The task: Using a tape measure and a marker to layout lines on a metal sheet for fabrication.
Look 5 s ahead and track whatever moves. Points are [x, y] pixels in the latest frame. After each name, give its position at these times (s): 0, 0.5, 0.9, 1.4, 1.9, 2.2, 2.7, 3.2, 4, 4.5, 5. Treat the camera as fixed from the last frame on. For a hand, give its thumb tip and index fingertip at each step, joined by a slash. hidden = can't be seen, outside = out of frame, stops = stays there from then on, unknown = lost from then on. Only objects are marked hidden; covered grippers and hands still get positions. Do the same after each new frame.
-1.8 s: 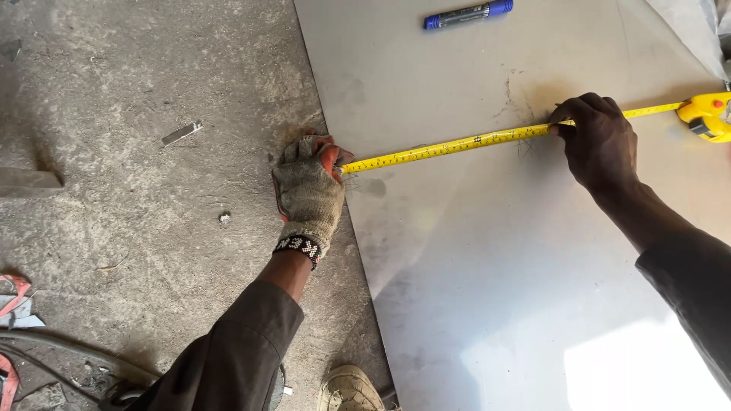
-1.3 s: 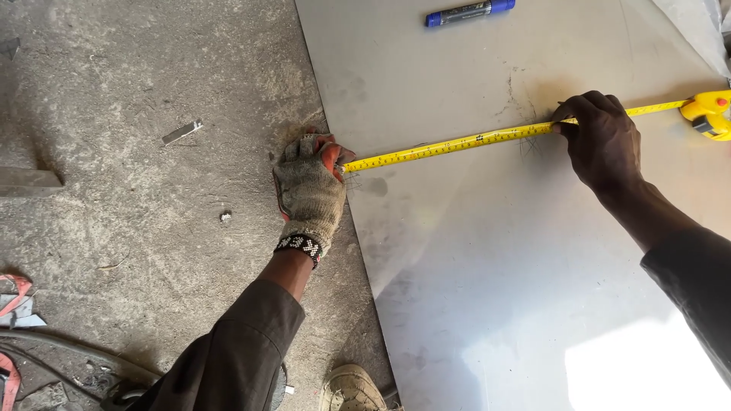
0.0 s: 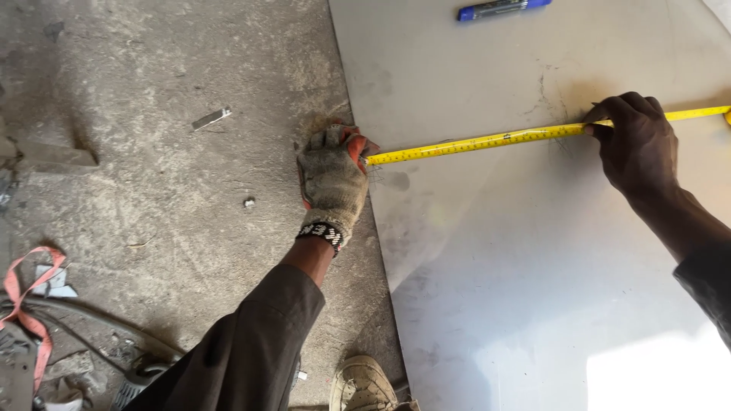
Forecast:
yellow tape measure: [555, 131] [555, 130] [558, 129] [558, 130] [558, 130] [552, 130] [574, 126] [594, 124] [583, 124] stops
short yellow pencil: [602, 123] [602, 122] [601, 122] [598, 121] [596, 122] [596, 123] [594, 120] [644, 105] [611, 122] [611, 122] [595, 139]
left hand: [359, 164]/[370, 149] [358, 163]/[369, 148] [359, 164]/[371, 149] [347, 171]/[373, 149] [344, 168]/[372, 139] [387, 147]/[405, 123] [556, 143]/[577, 111] [560, 136]/[589, 108] stops
right hand: [593, 127]/[590, 122] [596, 124]/[591, 123] [592, 125]/[590, 117] [593, 126]/[590, 122] [595, 126]/[590, 122] [594, 126]/[589, 122] [589, 125]/[589, 117] [645, 104]/[633, 97] [607, 121]/[597, 131] [608, 120]/[597, 132] [598, 137]/[582, 147]

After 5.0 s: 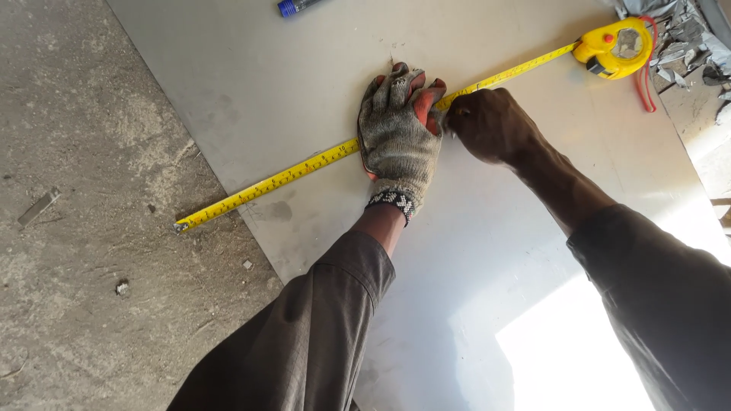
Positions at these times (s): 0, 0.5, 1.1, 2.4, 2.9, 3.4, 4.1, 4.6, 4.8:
short yellow pencil: [460, 112] [465, 94] [473, 91] [497, 91] [494, 92] [496, 91] [493, 92] [479, 92] [478, 93]
right hand: [461, 109]/[452, 122] [460, 97]/[455, 104] [474, 96]/[468, 107] [493, 87]/[477, 87] [490, 89]/[474, 87] [491, 84]/[475, 95] [481, 87]/[472, 93] [474, 93]/[469, 101] [472, 95]/[467, 105]

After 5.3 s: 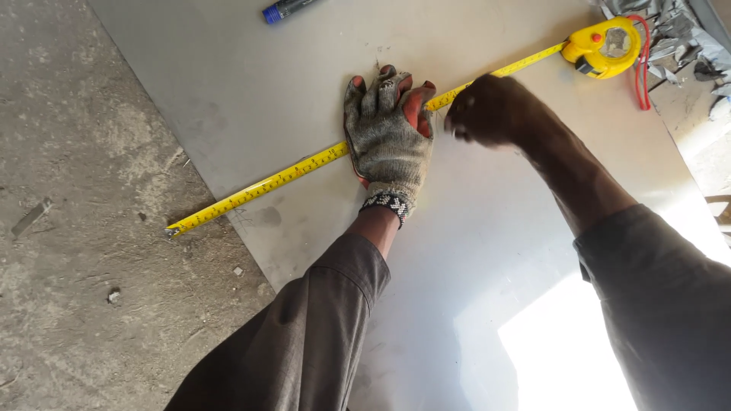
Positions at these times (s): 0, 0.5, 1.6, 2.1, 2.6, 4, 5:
yellow tape measure: [437, 102] [435, 99] [439, 102] [442, 101] [392, 166] [343, 101] [394, 145]
left hand: [414, 116]/[427, 87] [414, 115]/[427, 85] [416, 116]/[426, 89] [410, 119]/[429, 92] [288, 211]/[293, 194] [116, 226]/[161, 213] [218, 218]/[222, 207]
right hand: [467, 109]/[463, 121] [458, 93]/[455, 102] [511, 96]/[505, 97] [556, 71]/[604, 20] [544, 116]/[566, 81] [464, 77]/[465, 33] unknown

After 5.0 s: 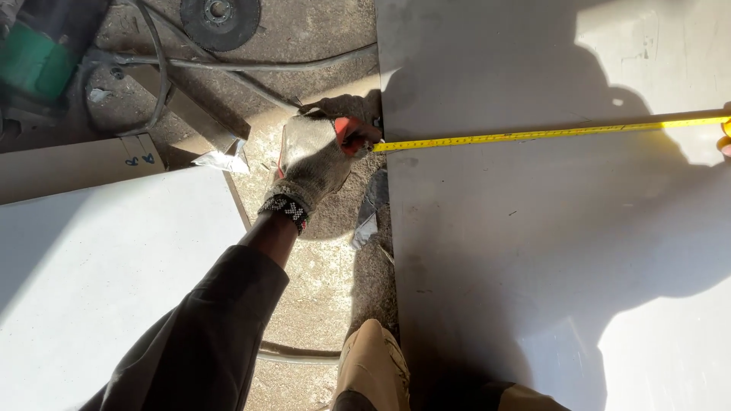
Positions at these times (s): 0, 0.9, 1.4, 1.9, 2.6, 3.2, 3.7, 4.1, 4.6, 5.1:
yellow tape measure: [571, 131] [555, 127] [548, 128] [550, 130] [544, 129] [531, 130] [534, 129] [544, 127] [489, 134] [492, 132]
short yellow pencil: hidden hidden hidden [634, 104] [404, 145] [398, 146] [397, 145] [406, 160] [519, 127] [526, 125]
left hand: [362, 140]/[370, 131] [363, 138]/[378, 134] [376, 128]/[377, 134] [363, 140]/[372, 142] [376, 137]/[372, 136] [370, 132]/[367, 129] [372, 136]/[364, 138] [381, 145]/[373, 136] [358, 135]/[379, 134] [365, 136]/[381, 134]

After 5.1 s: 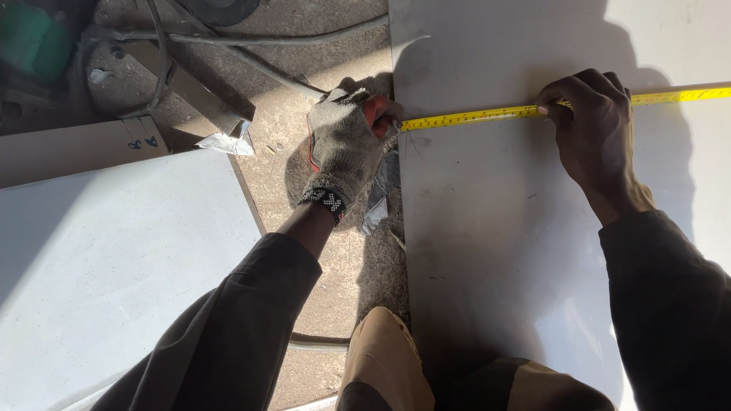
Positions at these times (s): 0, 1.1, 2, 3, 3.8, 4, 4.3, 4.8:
yellow tape measure: [523, 111] [636, 101] [620, 107] [622, 108] stops
short yellow pencil: [559, 104] outside [693, 99] [694, 100] [689, 100] [689, 101] [685, 100] [681, 99]
left hand: [382, 117]/[400, 115] [377, 125]/[398, 120] [388, 124]/[400, 123] [379, 126]/[396, 122] [374, 130]/[391, 122] stops
right hand: [550, 105]/[540, 105] outside [664, 101]/[667, 107] [665, 102]/[671, 105] [663, 107]/[669, 108] [665, 106]/[660, 104] [664, 106]/[659, 104] [659, 107]/[659, 102]

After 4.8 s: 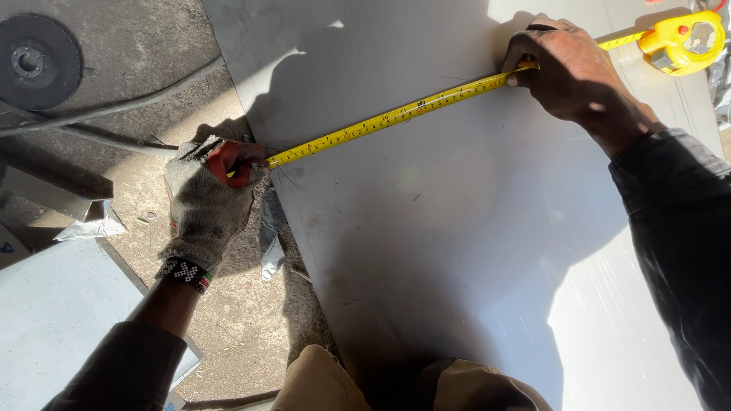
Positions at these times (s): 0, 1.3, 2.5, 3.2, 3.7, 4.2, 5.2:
yellow tape measure: [475, 87] [507, 78] [499, 82] [499, 81] [500, 75] [504, 79] [506, 79]
short yellow pencil: [527, 67] [541, 65] [524, 75] [528, 74] [532, 68] [563, 77] [546, 70]
left hand: [245, 168]/[262, 156] [482, 71]/[485, 76] [486, 74]/[488, 72] stops
right hand: [512, 78]/[510, 74] [535, 64]/[527, 70] [521, 81]/[510, 78] [532, 83]/[516, 82] [548, 74]/[537, 92] [565, 82]/[549, 87] [544, 75]/[532, 80]

